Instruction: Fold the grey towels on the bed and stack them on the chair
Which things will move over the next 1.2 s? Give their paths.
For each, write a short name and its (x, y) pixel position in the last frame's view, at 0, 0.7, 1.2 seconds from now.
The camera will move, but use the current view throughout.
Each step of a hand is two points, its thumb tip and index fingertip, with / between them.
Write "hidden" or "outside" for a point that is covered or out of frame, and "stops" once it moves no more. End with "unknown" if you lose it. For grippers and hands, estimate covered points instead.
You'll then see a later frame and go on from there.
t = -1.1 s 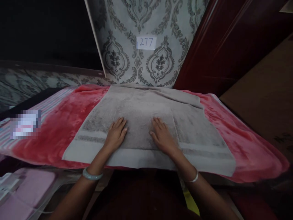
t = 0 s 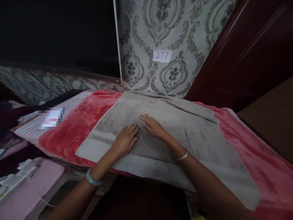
left hand: (136, 137)/(139, 129) (131, 163)/(139, 152) (145, 115)/(146, 109)
right hand: (143, 124)/(138, 117) (137, 128)/(134, 121) (138, 164)/(132, 151)

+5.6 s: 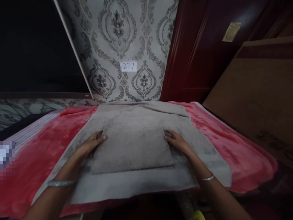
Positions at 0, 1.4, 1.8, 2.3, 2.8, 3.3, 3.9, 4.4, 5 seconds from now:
left hand: (105, 134)/(102, 129) (116, 124)/(118, 119) (114, 125)/(119, 120) (115, 125)/(120, 120) (119, 131)/(121, 124) (121, 138)/(122, 130) (129, 157)/(130, 145) (129, 158)/(131, 147) (113, 163)/(112, 150)
right hand: (163, 136)/(163, 130) (140, 122)/(142, 117) (119, 127)/(120, 121) (153, 124)/(156, 119) (125, 140)/(127, 130) (159, 146)/(161, 135) (131, 172)/(131, 154) (173, 163)/(174, 148) (112, 150)/(110, 140)

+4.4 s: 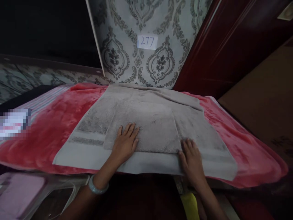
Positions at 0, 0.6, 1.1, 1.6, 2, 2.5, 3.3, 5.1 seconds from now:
small grey towel: (143, 126) (143, 126) (143, 126) (143, 126) (143, 126) (143, 126) (143, 126) (144, 119)
left hand: (137, 139)/(139, 129) (121, 141)/(121, 130) (119, 135)/(120, 127) (130, 110)/(130, 105) (122, 107)/(119, 102) (120, 105)/(115, 99) (122, 108)/(120, 100) (114, 105)/(109, 100)
right hand: (179, 150)/(182, 137) (121, 129)/(119, 120) (153, 121)/(155, 113) (143, 114)/(144, 107) (166, 113)/(170, 106) (167, 114)/(170, 106) (168, 118)/(170, 105) (173, 106)/(172, 103)

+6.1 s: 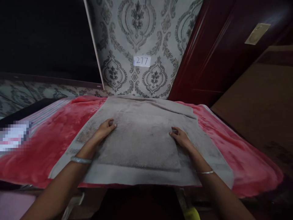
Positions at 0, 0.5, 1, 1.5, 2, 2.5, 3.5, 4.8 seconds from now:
left hand: (117, 124)/(114, 118) (129, 127)/(128, 120) (130, 127)/(129, 120) (129, 126)/(128, 119) (130, 126)/(129, 119) (129, 126)/(130, 120) (128, 149)/(128, 137) (117, 152)/(120, 140)
right hand: (169, 133)/(168, 128) (133, 128)/(130, 121) (160, 129)/(163, 122) (133, 120)/(133, 115) (164, 124)/(165, 119) (130, 142)/(131, 130) (132, 153)/(132, 140) (137, 140)/(135, 129)

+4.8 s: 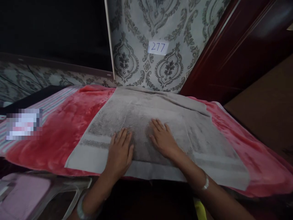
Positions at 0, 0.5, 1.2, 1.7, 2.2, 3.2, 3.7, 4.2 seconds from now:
small grey towel: (156, 133) (156, 133) (156, 133) (156, 133) (156, 133) (156, 133) (155, 133) (164, 128)
left hand: (131, 145)/(132, 133) (137, 141)/(137, 129) (136, 140)/(136, 129) (136, 139)/(135, 128) (135, 138)/(134, 127) (126, 125)/(122, 119) (133, 119)/(128, 122) (143, 115)/(139, 117)
right hand: (151, 135)/(148, 123) (156, 123)/(157, 115) (137, 119)/(137, 111) (173, 115)/(175, 112) (178, 129)/(182, 121) (181, 130)/(178, 129) (180, 127)/(176, 129) (194, 115)/(189, 112)

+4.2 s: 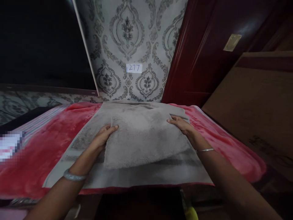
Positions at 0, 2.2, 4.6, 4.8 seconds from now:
small grey towel: (142, 136) (153, 151) hidden hidden
left hand: (119, 126)/(118, 128) (148, 162)/(144, 154) outside outside
right hand: (166, 121)/(164, 119) (185, 179)/(169, 170) unknown

